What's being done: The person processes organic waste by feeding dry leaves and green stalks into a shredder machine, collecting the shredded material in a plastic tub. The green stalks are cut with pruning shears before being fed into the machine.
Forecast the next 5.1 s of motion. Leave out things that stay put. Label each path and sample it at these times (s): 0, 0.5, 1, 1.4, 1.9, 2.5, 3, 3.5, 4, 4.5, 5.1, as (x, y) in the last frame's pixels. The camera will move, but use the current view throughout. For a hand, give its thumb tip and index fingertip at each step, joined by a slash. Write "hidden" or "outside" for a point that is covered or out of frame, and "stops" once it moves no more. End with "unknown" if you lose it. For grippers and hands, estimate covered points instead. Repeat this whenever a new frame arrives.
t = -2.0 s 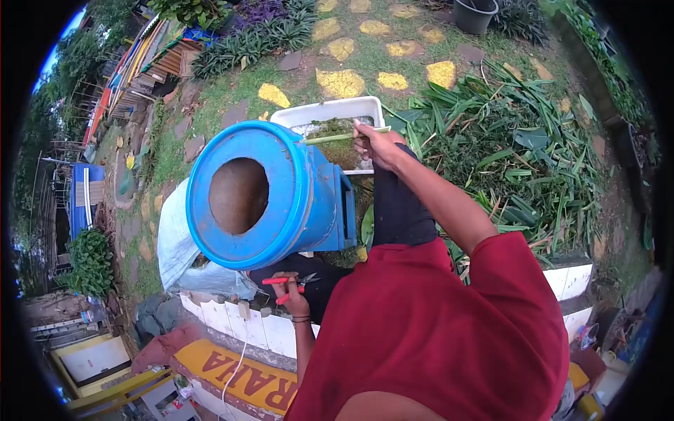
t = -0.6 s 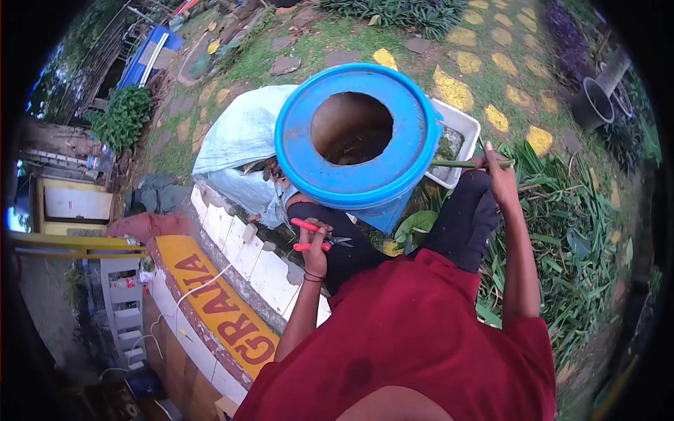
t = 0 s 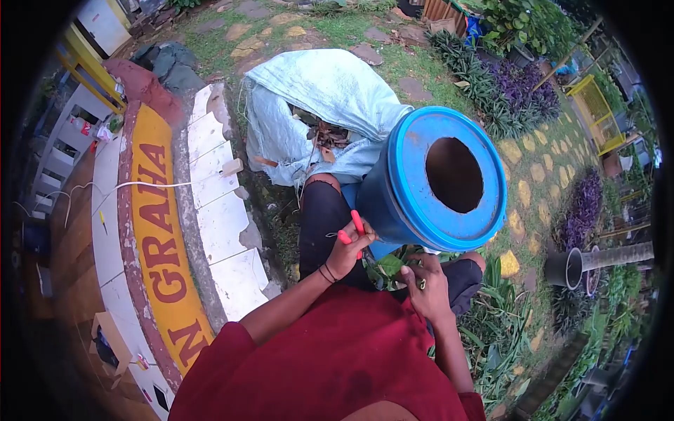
red-handled pruning shears: (356, 235) (338, 230) (361, 243) (356, 254) (354, 250) (351, 253) (357, 252) (353, 249) (353, 248) (351, 244) (355, 236)
green plant stalk: (420, 282) (394, 268) (373, 256) (378, 257) (385, 259) (385, 260) (386, 258) (380, 253) hidden hidden hidden
pale blue woven sack: (319, 118) (319, 118) (319, 118) (317, 112) (324, 97) (321, 112) stops
left hand: (370, 235)/(369, 232) (346, 222)/(355, 217) (330, 227)/(342, 200) (290, 90)/(300, 82) (311, 7)/(314, 1) (316, 103)/(306, 94) (352, 78)/(350, 73) (361, 102)/(361, 95) (367, 125)/(366, 118) (359, 142)/(360, 140) (314, 80)/(318, 71)
right hand: (405, 270)/(408, 271) (343, 257)/(359, 230) (360, 258)/(364, 249) (359, 265)/(361, 257) (359, 261)/(360, 253) (359, 265)/(358, 252) (363, 264)/(361, 251) (356, 258)/(356, 249) (356, 254)/(357, 247) (354, 250)/(358, 245) (351, 246)/(357, 245)

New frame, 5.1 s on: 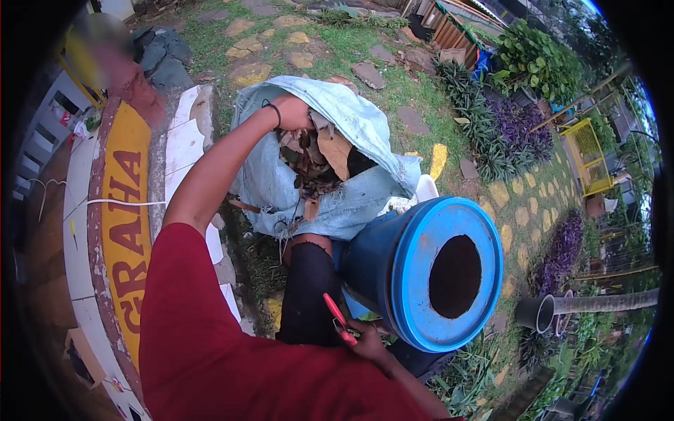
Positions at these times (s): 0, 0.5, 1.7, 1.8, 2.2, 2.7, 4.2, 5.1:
red-handled pruning shears: (340, 321) (351, 332) (363, 346) (361, 346) (364, 351) (369, 359) (375, 347) (368, 347)
bunch of grey-brown dry leaves: (307, 137) (281, 152) (244, 94) (248, 72) (551, 140) (475, 269) (444, 274) hidden
tan dry leaves: (335, 153) (335, 153) (335, 153) (335, 153) (335, 153) (335, 153) (335, 153) (323, 187)
left hand: (313, 124)/(319, 111) (282, 157)/(280, 146) (223, 108)/(220, 83) (226, 86)/(226, 66) (583, 135)/(587, 117) (483, 281)/(482, 259) (395, 150)/(389, 122) (326, 175)/(329, 168)
right hand: (336, 333)/(341, 329) (346, 344)/(350, 345) (356, 358)/(356, 354) (354, 359)/(354, 354) (359, 364)/(360, 360) (366, 372)/(365, 366) (367, 359)/(369, 361) (359, 357)/(364, 361)

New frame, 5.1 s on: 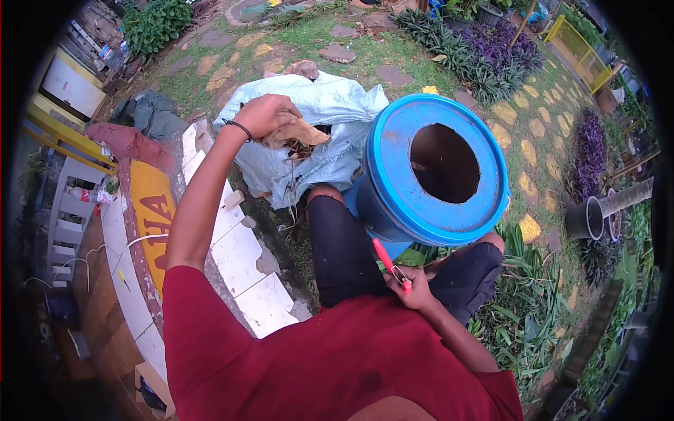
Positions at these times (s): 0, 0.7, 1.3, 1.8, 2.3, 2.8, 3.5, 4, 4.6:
red-handled pruning shears: (392, 266) (409, 272) (406, 282) (388, 285) (409, 277) (397, 276) (371, 279) (382, 266) (359, 264)
green plant stalk: hidden hidden (420, 297) (405, 297) (422, 292) (415, 287) (388, 281) (392, 273) (386, 282)
tan dry leaves: (295, 132) (280, 131) (190, 79) (433, 133) (462, 178) hidden hidden hidden hidden
left hand: (292, 121)/(294, 116) (268, 114)/(268, 109) (167, 66)/(171, 61) (428, 98)/(430, 91) (504, 141)/(505, 130) (344, 259)/(360, 204) (375, 252)/(378, 249) (399, 298)/(375, 236) (380, 269)/(363, 230)
right hand: (385, 279)/(394, 284) (402, 285)/(409, 290) (402, 290)/(412, 297) (386, 300)/(394, 298) (407, 288)/(413, 294) (398, 291)/(404, 285) (377, 287)/(377, 273) (377, 277)/(376, 266) (371, 289)/(374, 263)

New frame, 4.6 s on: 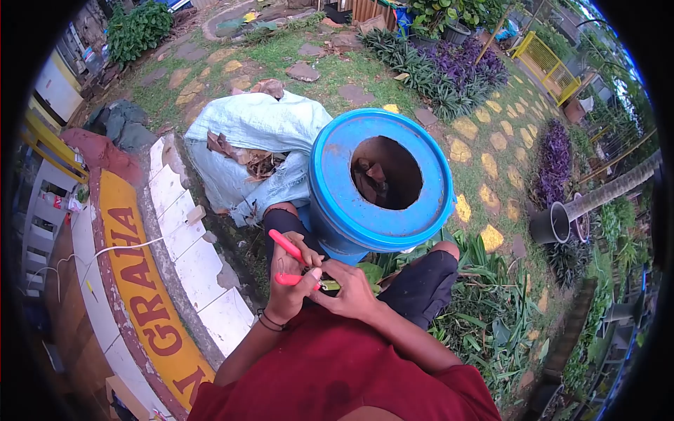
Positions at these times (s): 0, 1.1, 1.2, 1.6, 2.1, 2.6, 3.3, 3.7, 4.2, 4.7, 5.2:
red-handled pruning shears: (298, 266) (308, 257) (309, 254) (280, 254) (291, 261) (282, 254) (289, 252) (289, 245) stops
green plant stalk: (329, 286) (337, 280) (342, 277) (376, 287) (396, 284) (442, 285) (509, 248) (450, 141) (381, 171) (378, 176) (382, 154)
left hand: (318, 271)/(301, 235) (332, 265)/(311, 229) (333, 257)/(315, 231) (281, 237)/(291, 223) (297, 249)/(303, 233) (294, 245)/(288, 237) (304, 257)/(281, 234) (303, 251)/(281, 230) stops
right hand: (314, 292)/(316, 268) (315, 296)/(315, 281) (317, 296)/(316, 281) (359, 267)/(352, 253) (382, 266)/(380, 242) (464, 262)/(452, 263) (572, 236)/(549, 245) (479, 120)/(467, 143) (372, 169)/(386, 176) (376, 177)/(386, 180) (375, 152)/(383, 156)

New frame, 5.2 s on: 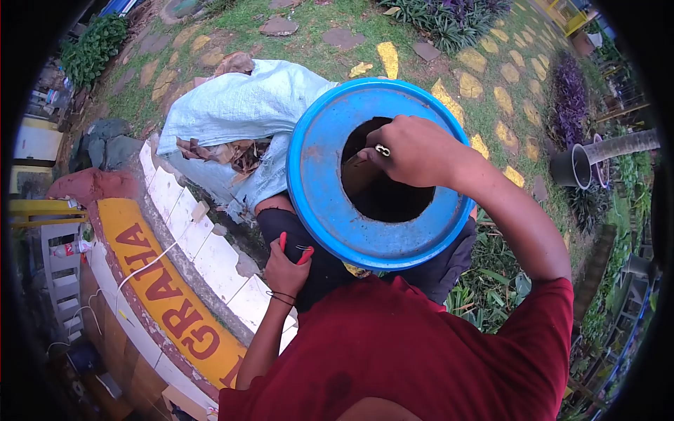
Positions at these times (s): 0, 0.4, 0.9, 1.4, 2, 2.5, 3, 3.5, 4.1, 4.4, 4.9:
green plant stalk: (379, 154) (375, 164) (385, 155) (368, 145) (366, 146) (374, 149) (358, 169) (368, 172) (356, 148) (369, 164) (356, 157)
right hand: (369, 155)/(381, 153) (365, 171)/(378, 168) (362, 161)/(386, 172) (356, 153)/(372, 153) (356, 157)/(376, 154) (368, 154)/(374, 149) (375, 174)/(381, 172) (388, 183)/(397, 185) (370, 178)/(381, 180) (382, 180)/(390, 181) (373, 175)/(383, 182)

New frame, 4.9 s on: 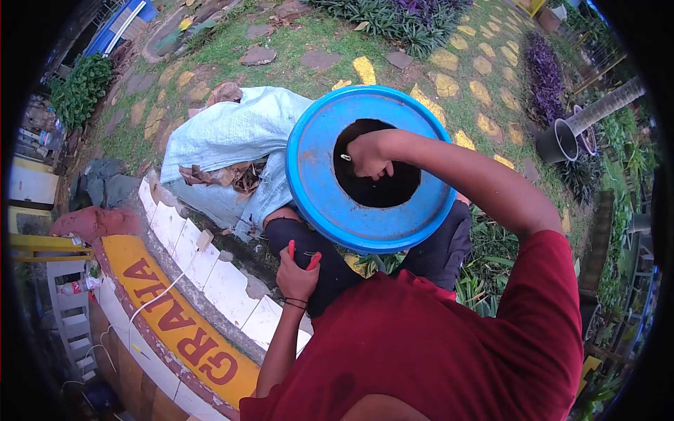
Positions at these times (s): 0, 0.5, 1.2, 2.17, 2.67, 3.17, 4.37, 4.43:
red-handled pruning shears: (302, 256) (302, 255) (301, 255) (303, 254) (302, 254) (300, 255) (319, 181) (327, 184)
green plant stalk: (347, 158) (349, 153) (350, 165) (346, 152) (355, 165) (362, 173) (524, 167) (518, 136)
left hand: (316, 259)/(291, 244) (317, 258)/(290, 244) (316, 259)/(289, 245) (316, 258)/(291, 244) (317, 258)/(290, 243) (313, 258)/(288, 245) (324, 143)/(326, 137) (331, 146)/(341, 138)
right hand: (365, 170)/(374, 176) (357, 167)/(358, 162) (364, 186)/(375, 191) (365, 167)/(369, 165) (375, 170)/(380, 170) (376, 175)/(384, 177) (563, 83)/(560, 146) (462, 117)/(501, 149)

